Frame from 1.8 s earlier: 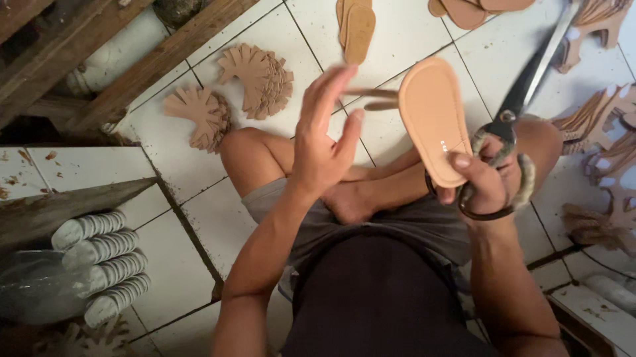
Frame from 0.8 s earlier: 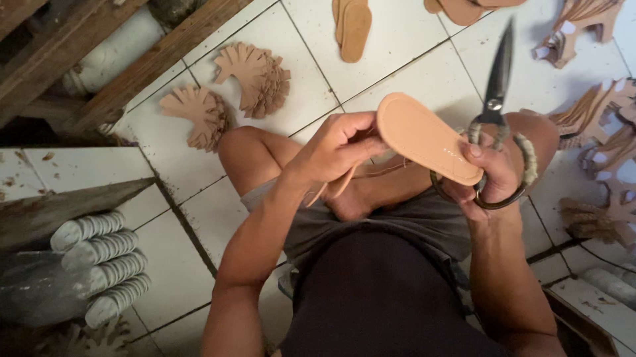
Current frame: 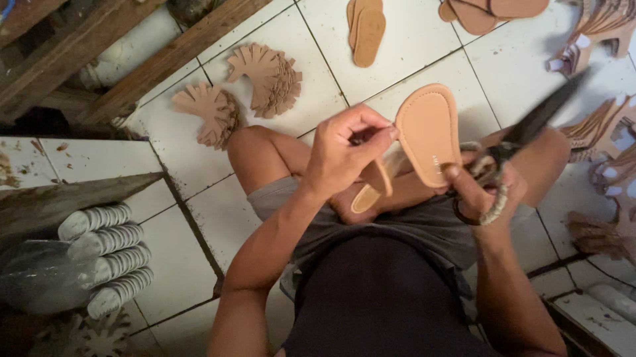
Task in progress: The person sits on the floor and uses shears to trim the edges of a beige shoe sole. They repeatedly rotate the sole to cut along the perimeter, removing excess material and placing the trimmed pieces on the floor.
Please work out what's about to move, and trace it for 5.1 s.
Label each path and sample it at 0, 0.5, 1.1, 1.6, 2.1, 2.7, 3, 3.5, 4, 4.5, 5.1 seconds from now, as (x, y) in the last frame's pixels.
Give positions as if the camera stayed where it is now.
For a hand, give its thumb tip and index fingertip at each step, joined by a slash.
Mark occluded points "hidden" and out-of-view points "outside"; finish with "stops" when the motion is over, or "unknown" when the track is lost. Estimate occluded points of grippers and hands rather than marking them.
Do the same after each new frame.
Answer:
black shears with wrapped handles: (507, 149) (469, 180) (455, 185) (508, 144) (510, 129) (472, 163) (446, 189) (453, 186) (517, 159) (420, 200) (503, 124)
beige stitched shoe sole: (429, 134) (407, 135) (415, 164) (427, 118) (426, 125) (391, 128) (393, 133) (400, 164) (441, 122) (420, 110) (424, 167)
beige stitched shoe sole: (382, 177) (354, 175) (362, 195) (394, 166) (402, 160) (370, 182) (335, 186) (336, 202) (328, 191) (363, 202) (331, 207)
beige stitched shoe sole: (368, 196) (345, 202) (366, 192) (383, 184) (367, 193) (348, 203) (338, 209) hidden hidden hidden hidden
left hand: (391, 133)/(389, 130) (375, 122)/(368, 118) (391, 146)/(383, 143) (385, 130)/(385, 92) (390, 147)/(396, 143) (378, 124)/(385, 124) (376, 129)/(380, 135) (376, 152)/(376, 161) (358, 121)/(362, 130) (413, 136)/(416, 129) (401, 170)/(397, 170)
right hand: (451, 164)/(450, 165) (510, 204)/(442, 202) (499, 203)/(438, 214) (446, 173)/(449, 166) (466, 166)/(450, 162) (494, 183)/(441, 187) (493, 208)/(433, 224) (499, 197)/(440, 215) (465, 167)/(470, 158) (415, 176)/(434, 170) (456, 156)/(456, 153)

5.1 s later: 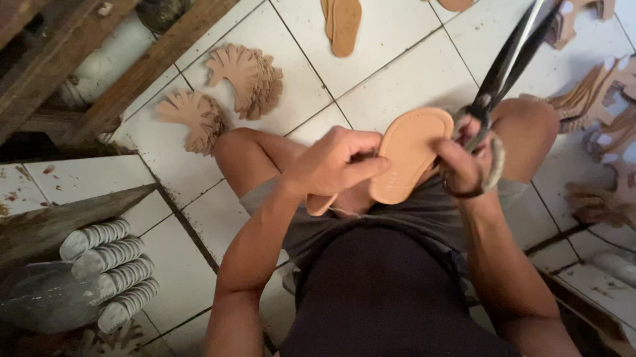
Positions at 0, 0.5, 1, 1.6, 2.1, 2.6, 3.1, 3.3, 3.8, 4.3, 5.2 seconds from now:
black shears with wrapped handles: (485, 102) (588, 100) (575, 85) (564, 68) (437, 161) (425, 162) (414, 155) (414, 153) (490, 96) (545, 81) (559, 103)
beige stitched shoe sole: (409, 154) (476, 93) (465, 96) (453, 123) (315, 66) (314, 81) (310, 98) (309, 98) (401, 145) (438, 109) (440, 114)
beige stitched shoe sole: (320, 203) (335, 202) (334, 197) (338, 209) (339, 185) (344, 193) (349, 197) (348, 196) (319, 222) (322, 213) (320, 189)
beige stitched shoe sole: hidden hidden (349, 204) (326, 203) (371, 172) (370, 159) (357, 162) (356, 160) (345, 188) (335, 212) (331, 205)
left hand: (386, 160)/(382, 159) (392, 151)/(396, 132) (385, 138)/(397, 122) (406, 148)/(415, 142) (344, 92)/(350, 103) (348, 100)/(351, 106) (349, 107)/(351, 98) (346, 108)/(349, 101) (381, 172)/(382, 183) (385, 157)/(394, 148) (369, 134)/(380, 119)
right hand: (441, 140)/(441, 136) (511, 105)/(507, 101) (500, 101)/(509, 104) (489, 105)/(496, 103) (478, 189)/(417, 189) (459, 184)/(406, 187) (420, 181)/(396, 166) (413, 176)/(401, 163) (459, 133)/(441, 122) (482, 98)/(474, 89) (489, 115)/(492, 111)

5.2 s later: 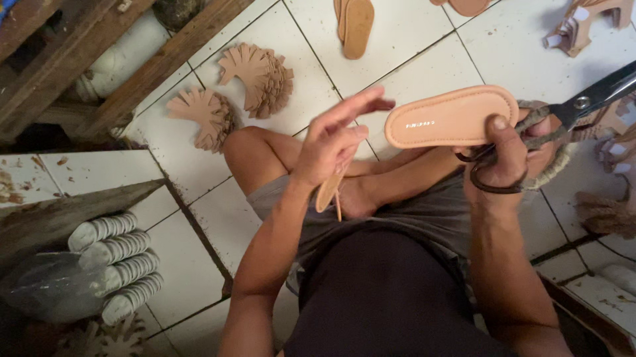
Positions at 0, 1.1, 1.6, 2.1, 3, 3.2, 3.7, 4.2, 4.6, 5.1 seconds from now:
black shears with wrapped handles: (573, 109) (560, 100) (457, 107) (493, 96) (443, 116) (428, 118) (447, 180) (445, 181) (453, 154) (450, 168)
beige stitched shoe sole: (451, 117) (457, 138) (444, 158) (441, 154) (423, 155) (422, 144) (387, 142) (383, 143) (399, 149) (390, 122)
beige stitched shoe sole: (328, 188) (330, 217) (350, 228) (335, 227) (336, 217) (339, 212) (311, 204) (304, 206) (324, 210) (312, 204)
beige stitched shoe sole: (338, 205) (349, 210) (378, 226) (323, 228) hidden hidden hidden hidden hidden hidden
left hand: (378, 135)/(390, 121) (392, 160)/(404, 142) (410, 165)/(425, 171) (408, 181)/(413, 179) (404, 169)/(414, 159) (404, 144)/(413, 138) (384, 137)/(390, 128) (378, 141)/(384, 134) (397, 143)/(403, 136) (374, 133)/(379, 124)
right hand: (501, 120)/(504, 116) (504, 121)/(498, 107) (449, 127)/(442, 136) (469, 125)/(449, 120) (432, 130)/(416, 129) (430, 141)/(414, 146) (492, 196)/(430, 206) (487, 198)/(433, 209) (433, 169)/(434, 167) (476, 192)/(437, 170)

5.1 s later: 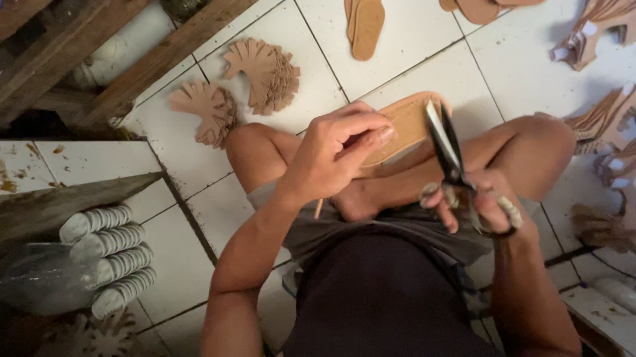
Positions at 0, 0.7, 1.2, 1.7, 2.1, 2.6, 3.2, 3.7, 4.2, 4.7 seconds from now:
black shears with wrapped handles: (456, 177) (470, 175) (562, 156) (444, 209) (515, 145) (498, 130) (486, 179) (487, 155) (494, 150) (519, 136)
beige stitched shoe sole: (402, 128) (411, 137) (482, 91) (445, 132) (443, 118) (439, 148) (419, 133) (445, 141) (447, 131) (472, 118)
beige stitched shoe sole: (319, 207) (322, 208) (341, 183) (357, 191) (361, 199) (344, 181) (335, 195) (358, 208) (345, 202) (325, 195)
beige stitched shoe sole: hidden hidden (369, 195) (382, 187) (389, 179) hidden hidden (356, 232) hidden hidden
left hand: (385, 138)/(391, 130) (389, 143)/(397, 138) (383, 115)/(391, 117) (416, 135)/(419, 116) (408, 136)/(409, 128) (410, 127)/(425, 104) (407, 130)/(415, 123) (409, 138)/(421, 133) (409, 137)/(407, 137) (382, 139)/(375, 154)
right hand: (482, 202)/(443, 177) (512, 189)/(440, 200) (524, 156)/(503, 121) (433, 177)/(448, 178) (458, 159)/(459, 148) (460, 166)/(452, 161) (519, 198)/(470, 193) (432, 177)/(436, 163) (439, 162)/(448, 153) (461, 151)/(465, 151)

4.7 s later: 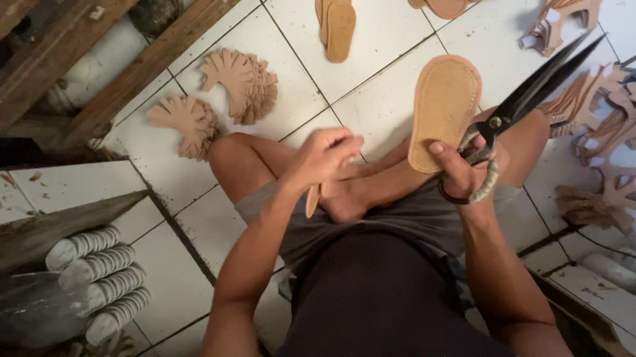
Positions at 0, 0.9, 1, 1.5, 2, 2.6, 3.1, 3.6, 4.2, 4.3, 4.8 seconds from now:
black shears with wrapped handles: (494, 125) (459, 130) (459, 128) (416, 50) (438, 102) (449, 118) (473, 120) (419, 172) (418, 180) (414, 179) (410, 177)
beige stitched shoe sole: (444, 112) (409, 123) (409, 123) (381, 26) (350, 33) stops
beige stitched shoe sole: (312, 199) (327, 199) (325, 198) (331, 176) (371, 138) (387, 135) (397, 113) (386, 93) (383, 100) (386, 103) (386, 112)
beige stitched shoe sole: hidden hidden hidden hidden (353, 176) hidden hidden (337, 159) (367, 155) (364, 163) (342, 173)
left hand: (362, 139)/(358, 154) (360, 123)/(358, 142) (361, 125)/(360, 135) (309, 112)/(320, 134) (334, 102)/(353, 91) (354, 122)/(355, 86) (369, 124)/(374, 107) (354, 122)/(357, 88) (351, 129)/(355, 102) (354, 130)/(358, 104) (356, 133)/(363, 112)
right hand: (440, 144)/(444, 144) (415, 151)/(422, 144) (416, 153)/(423, 147) (392, 47)/(401, 49) (397, 126)/(403, 117) (411, 146)/(419, 137) (425, 133)/(436, 128) (456, 190)/(408, 195) (455, 196)/(401, 205) (452, 194)/(401, 204) (433, 197)/(400, 203)

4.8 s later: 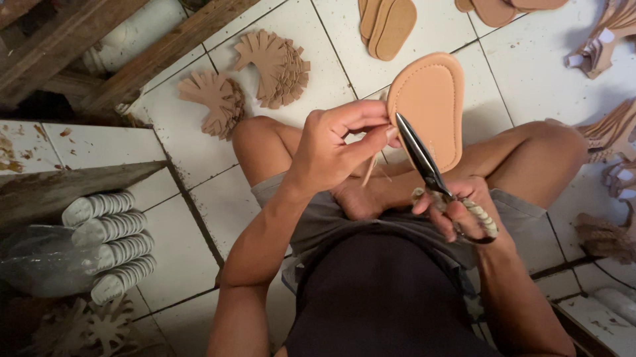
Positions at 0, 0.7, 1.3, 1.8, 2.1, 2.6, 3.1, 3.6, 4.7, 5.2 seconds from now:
black shears with wrapped handles: (434, 182) (433, 188) (459, 184) (480, 133) (493, 131) (477, 134) (456, 184) (481, 158) (530, 123) (423, 111)
beige stitched shoe sole: (425, 112) (415, 146) (411, 145) (438, 138) (436, 130) (438, 137) (401, 129) (413, 158) (469, 112) (395, 26)
beige stitched shoe sole: (371, 169) (362, 176) (356, 182) (377, 183) (379, 186) (383, 192) (351, 185) (364, 200) (333, 178) (350, 155)
left hand: (391, 129)/(401, 109) (373, 149)/(387, 79) (380, 152)/(391, 99) (407, 155)/(415, 145) (398, 138)/(407, 128) (403, 148)/(413, 143) (383, 126)/(395, 127) (390, 143)/(398, 143) (351, 130)/(358, 124) (327, 92)/(334, 92)
right hand: (457, 205)/(419, 208) (477, 209)/(416, 215) (459, 200)/(426, 197) (478, 166)/(455, 170) (469, 165)/(452, 173) (469, 168)/(446, 169) (502, 200)/(446, 215) (444, 186)/(436, 176) (488, 130)/(526, 123) (404, 122)/(410, 115)

